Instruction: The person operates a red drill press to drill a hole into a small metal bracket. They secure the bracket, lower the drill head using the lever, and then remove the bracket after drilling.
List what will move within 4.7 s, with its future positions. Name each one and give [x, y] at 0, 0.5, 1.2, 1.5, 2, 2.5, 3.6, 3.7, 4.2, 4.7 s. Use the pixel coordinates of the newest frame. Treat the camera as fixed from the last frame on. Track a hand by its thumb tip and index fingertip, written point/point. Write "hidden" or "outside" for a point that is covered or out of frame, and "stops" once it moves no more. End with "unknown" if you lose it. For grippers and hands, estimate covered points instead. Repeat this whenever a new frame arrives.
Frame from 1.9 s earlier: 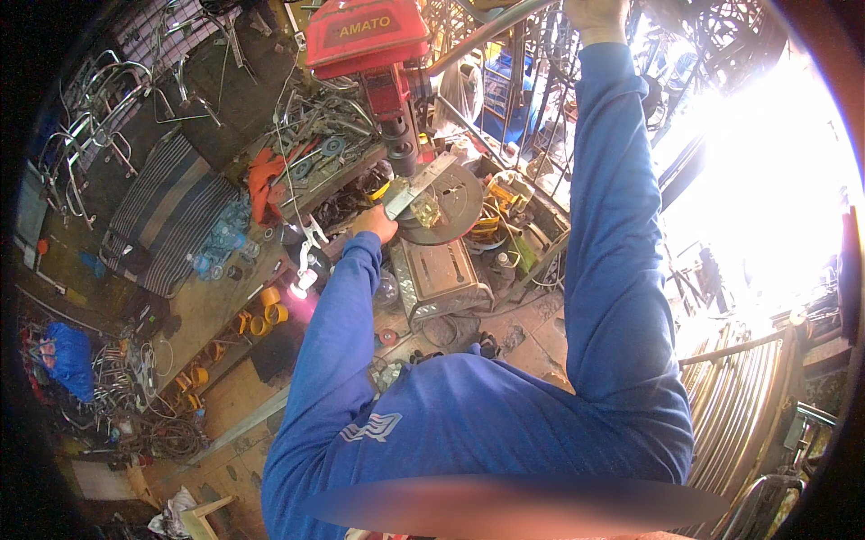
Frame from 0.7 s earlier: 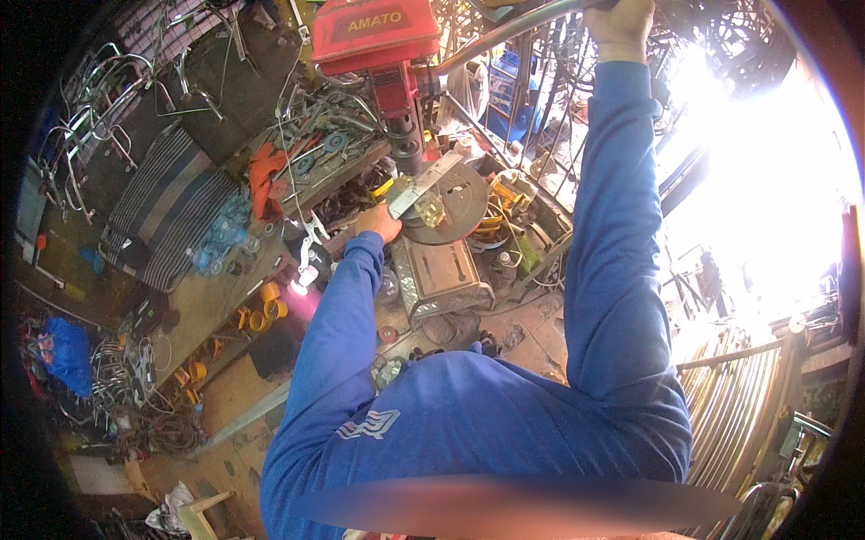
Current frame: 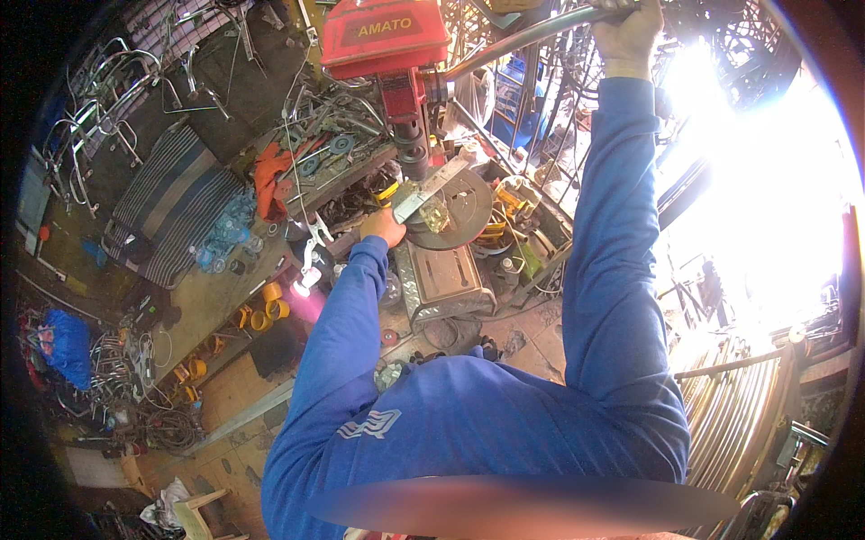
drill press feed lever: [522, 38] [521, 40] [523, 41] [524, 43] [524, 43] [534, 47] stops
right hand: outside outside outside outside outside [670, 11]/[652, 12] [665, 22]/[651, 44] [661, 26]/[649, 45] [655, 24]/[652, 34] [675, 31]/[658, 40]

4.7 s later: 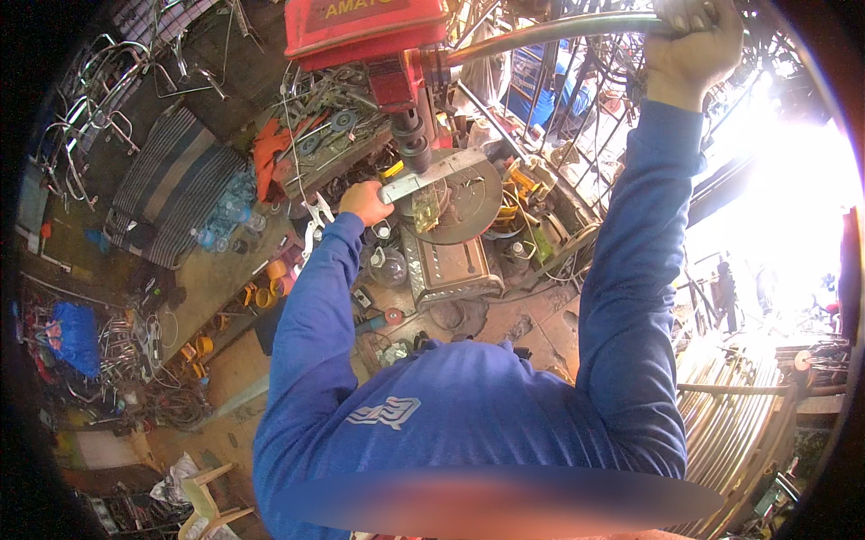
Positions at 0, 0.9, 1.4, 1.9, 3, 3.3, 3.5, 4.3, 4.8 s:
small flat metal bracket: [431, 175] [433, 174] [433, 177] [441, 184] [481, 223] [487, 271] [484, 289] [518, 296] [639, 293]
drill press feed lever: [557, 28] [505, 19] [486, 21] hidden hidden hidden hidden [467, 14] [467, 14]
left hand: [390, 206]/[380, 198] [385, 200]/[378, 192] [384, 203]/[379, 194] [386, 210]/[384, 201] [427, 259]/[430, 248] [430, 299]/[432, 288] [432, 318]/[433, 306] [473, 313]/[471, 304] [576, 314]/[569, 303]

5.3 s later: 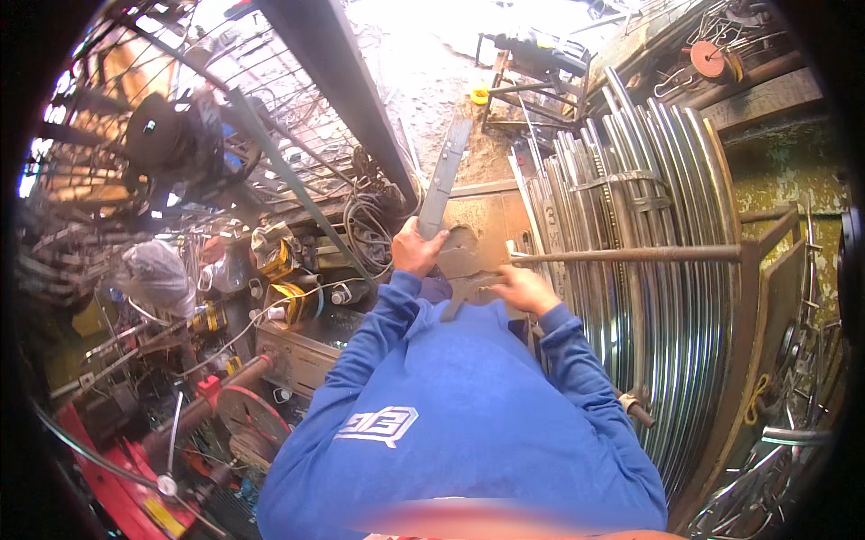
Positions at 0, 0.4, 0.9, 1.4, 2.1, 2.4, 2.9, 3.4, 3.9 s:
small flat metal bracket: [445, 175] [447, 141] [414, 80] [394, 46] outside outside outside outside hidden
left hand: [447, 232]/[430, 225] [445, 140]/[455, 141] [398, 135]/[403, 138] [398, 45]/[401, 49] [392, 26]/[382, 38] [401, 11]/[400, 19] outside/[420, 7] [433, 25]/[431, 32] [439, 32]/[434, 40]
right hand: [488, 291]/[494, 276] [520, 244]/[523, 234] [524, 133]/[522, 135] [475, 39]/[476, 48] outside outside outside outside/[423, 0] [405, 0]/[406, 3]

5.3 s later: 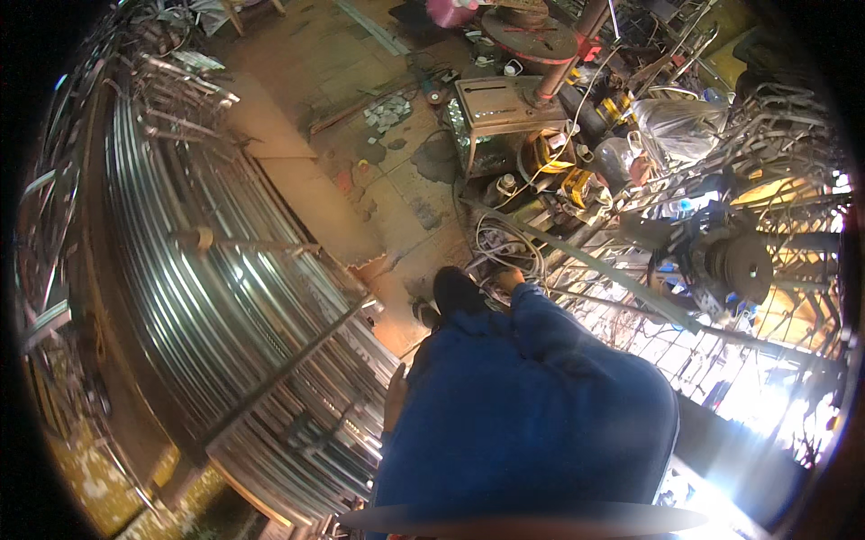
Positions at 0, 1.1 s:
long flat metal strip: [592, 266] [480, 222]
left hand: [405, 376]/[401, 363] [429, 127]/[437, 124]
right hand: [494, 286]/[495, 283] [497, 213]/[512, 224]

